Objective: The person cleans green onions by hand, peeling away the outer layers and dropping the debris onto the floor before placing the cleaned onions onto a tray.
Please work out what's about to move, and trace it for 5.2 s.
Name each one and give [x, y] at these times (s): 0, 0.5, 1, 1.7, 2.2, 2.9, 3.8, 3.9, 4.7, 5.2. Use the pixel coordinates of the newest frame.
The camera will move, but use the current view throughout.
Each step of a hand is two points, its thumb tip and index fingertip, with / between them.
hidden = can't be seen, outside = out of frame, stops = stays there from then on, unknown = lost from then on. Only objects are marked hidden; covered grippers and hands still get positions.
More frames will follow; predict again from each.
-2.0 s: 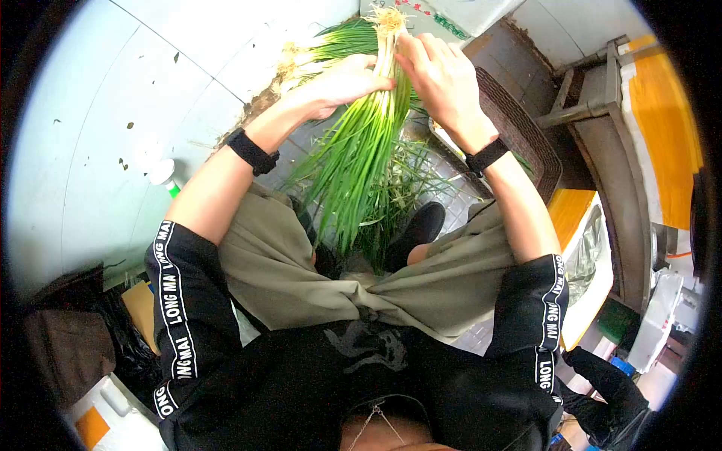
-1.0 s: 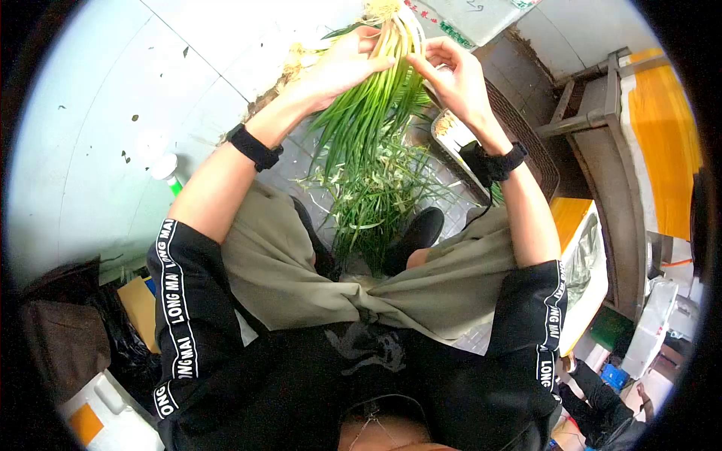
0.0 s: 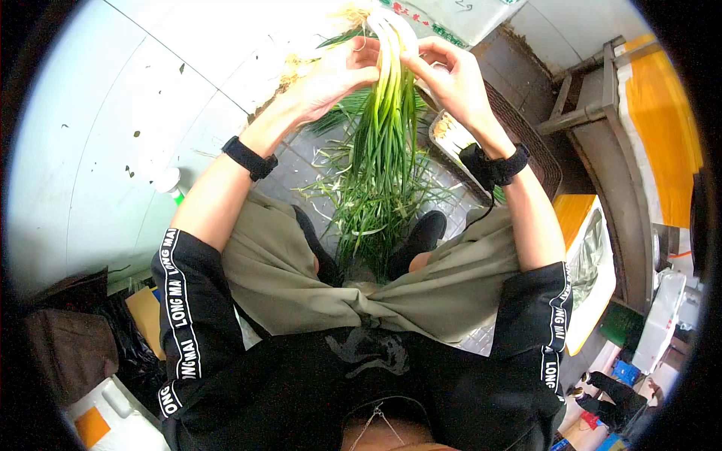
bunch of green onions: [390, 90] [381, 89] [386, 103] [394, 109] [383, 117] [364, 128] [342, 103] [340, 103] [337, 110] [365, 109]
left hand: [382, 68]/[388, 47] [390, 67]/[393, 44] [389, 74]/[399, 47] [401, 87]/[407, 65] [400, 84]/[405, 75] [394, 97]/[393, 90] [368, 60]/[367, 67] [364, 61]/[364, 63] [365, 61]/[366, 72] [385, 76]/[388, 72]
right hand: [400, 61]/[405, 52] [401, 44]/[412, 40] [398, 47]/[408, 37] [422, 54]/[430, 53] [417, 61]/[422, 44] [419, 67]/[415, 57] [414, 98]/[432, 95] [418, 110]/[422, 106] [412, 127]/[423, 120] [396, 66]/[408, 52]

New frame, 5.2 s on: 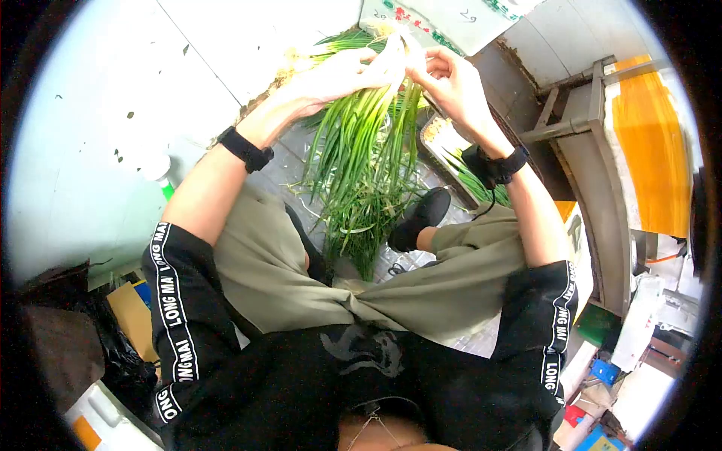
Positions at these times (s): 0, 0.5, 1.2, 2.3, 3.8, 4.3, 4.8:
bunch of green onions: [370, 107] [383, 98] [381, 120] [378, 124] [379, 105] [392, 90] [393, 101]
left hand: [395, 77]/[396, 73] [394, 69]/[399, 74] [395, 75]/[398, 81] [407, 79]/[389, 100] [396, 79]/[399, 72] [411, 108]/[411, 66] [402, 65]/[402, 52]
right hand: [406, 68]/[416, 56] [413, 59]/[426, 44] [403, 61]/[414, 55] [423, 37]/[432, 34] [404, 70]/[421, 57] [415, 63]/[415, 44] [421, 54]/[446, 36]

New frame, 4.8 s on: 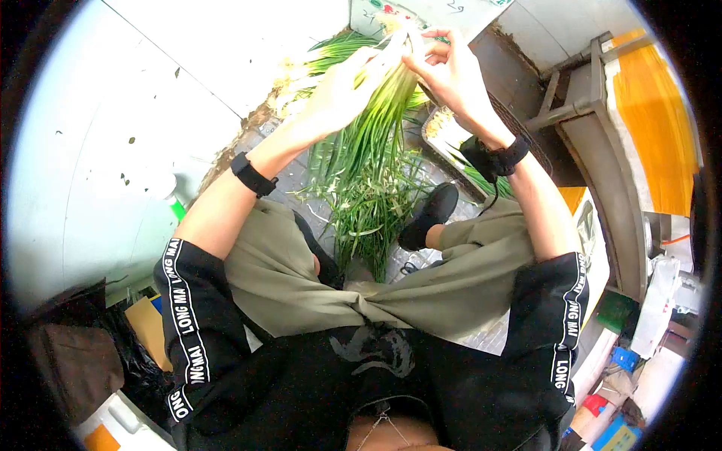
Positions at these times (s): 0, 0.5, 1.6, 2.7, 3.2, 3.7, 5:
bunch of green onions: [381, 104] [396, 115] [388, 114] [384, 102] [381, 109] [382, 107] [377, 113]
left hand: [384, 67]/[385, 54] [387, 70]/[392, 66] [392, 74]/[396, 69] [386, 65]/[388, 58] [391, 85]/[388, 65] [388, 76]/[388, 61] [385, 87]/[392, 65]
right hand: [403, 54]/[427, 32] [412, 52]/[424, 36] [415, 38]/[422, 34] [430, 73]/[431, 73] [404, 81]/[411, 69] [413, 66]/[415, 57] [409, 58]/[413, 58]

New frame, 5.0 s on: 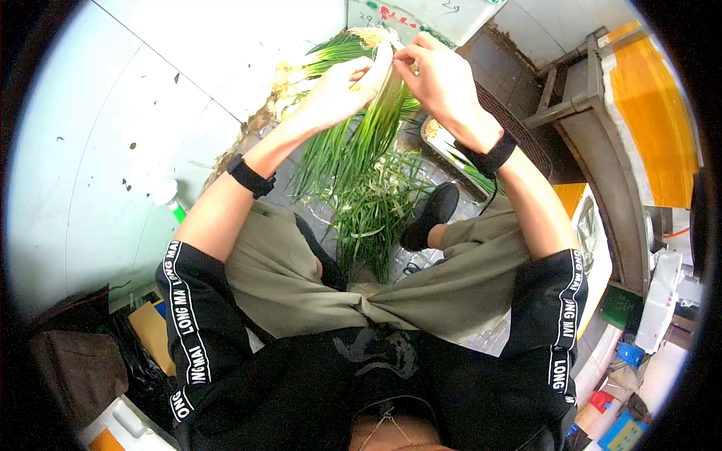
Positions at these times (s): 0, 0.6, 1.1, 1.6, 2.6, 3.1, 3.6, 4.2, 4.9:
bunch of green onions: [370, 115] [370, 114] [370, 120] [372, 128] [359, 132] [352, 135] [360, 127] [349, 131] [341, 115]
left hand: [377, 89]/[385, 67] [379, 84]/[383, 70] [376, 88]/[382, 70] [389, 94]/[376, 61] [385, 98]/[376, 61] [375, 98]/[373, 76] [386, 89]/[391, 69] [375, 110]/[371, 107] [364, 99]/[361, 96]
right hand: [400, 59]/[404, 58] [398, 57]/[398, 44] [397, 60]/[394, 47] [395, 66]/[388, 52] [389, 67]/[387, 53] [398, 64]/[393, 52] [398, 62]/[396, 45] [424, 38]/[429, 26] [423, 110]/[418, 107]

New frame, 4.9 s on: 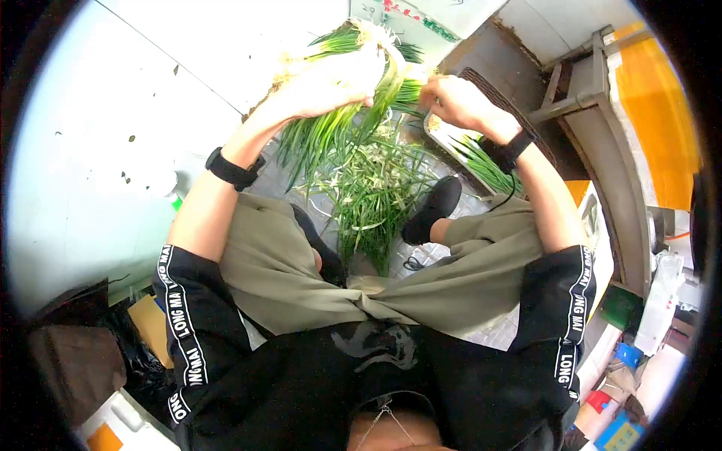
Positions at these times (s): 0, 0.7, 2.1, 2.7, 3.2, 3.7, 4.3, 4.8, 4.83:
bunch of green onions: [347, 104] [348, 93] [349, 118] [342, 124] [338, 107] [338, 87] [351, 78] [368, 99] [368, 103]
left hand: [372, 88]/[368, 84] [373, 89]/[367, 75] [389, 99]/[377, 96] [387, 106]/[377, 100] [375, 97]/[362, 83] [364, 80]/[358, 76] [378, 57]/[363, 30] [396, 86]/[394, 74] [398, 89]/[396, 74]
right hand: [430, 102]/[425, 98] [408, 75]/[411, 58] [404, 68]/[390, 39] [400, 65]/[394, 52] [429, 87]/[440, 87] [414, 90]/[407, 75] [387, 68]/[374, 55] [400, 78]/[396, 73] [401, 79]/[396, 73]

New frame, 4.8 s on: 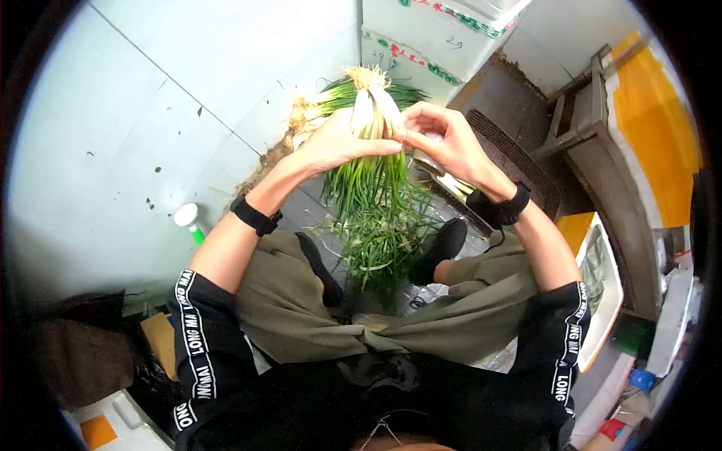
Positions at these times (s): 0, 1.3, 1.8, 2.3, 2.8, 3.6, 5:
bunch of green onions: [370, 156] [365, 170] [363, 175] [364, 181] [361, 176] [357, 179] [332, 151]
left hand: [396, 142]/[396, 128] [400, 163]/[389, 141] [400, 159]/[389, 146] [395, 178]/[393, 161] [394, 169]/[387, 150] [387, 171]/[387, 155] [361, 123]/[366, 112]
right hand: [398, 133]/[395, 127] [404, 126]/[407, 112] [400, 123]/[407, 117] [410, 103]/[412, 94] [403, 137]/[401, 122] [406, 125]/[402, 109] [420, 171]/[422, 165]

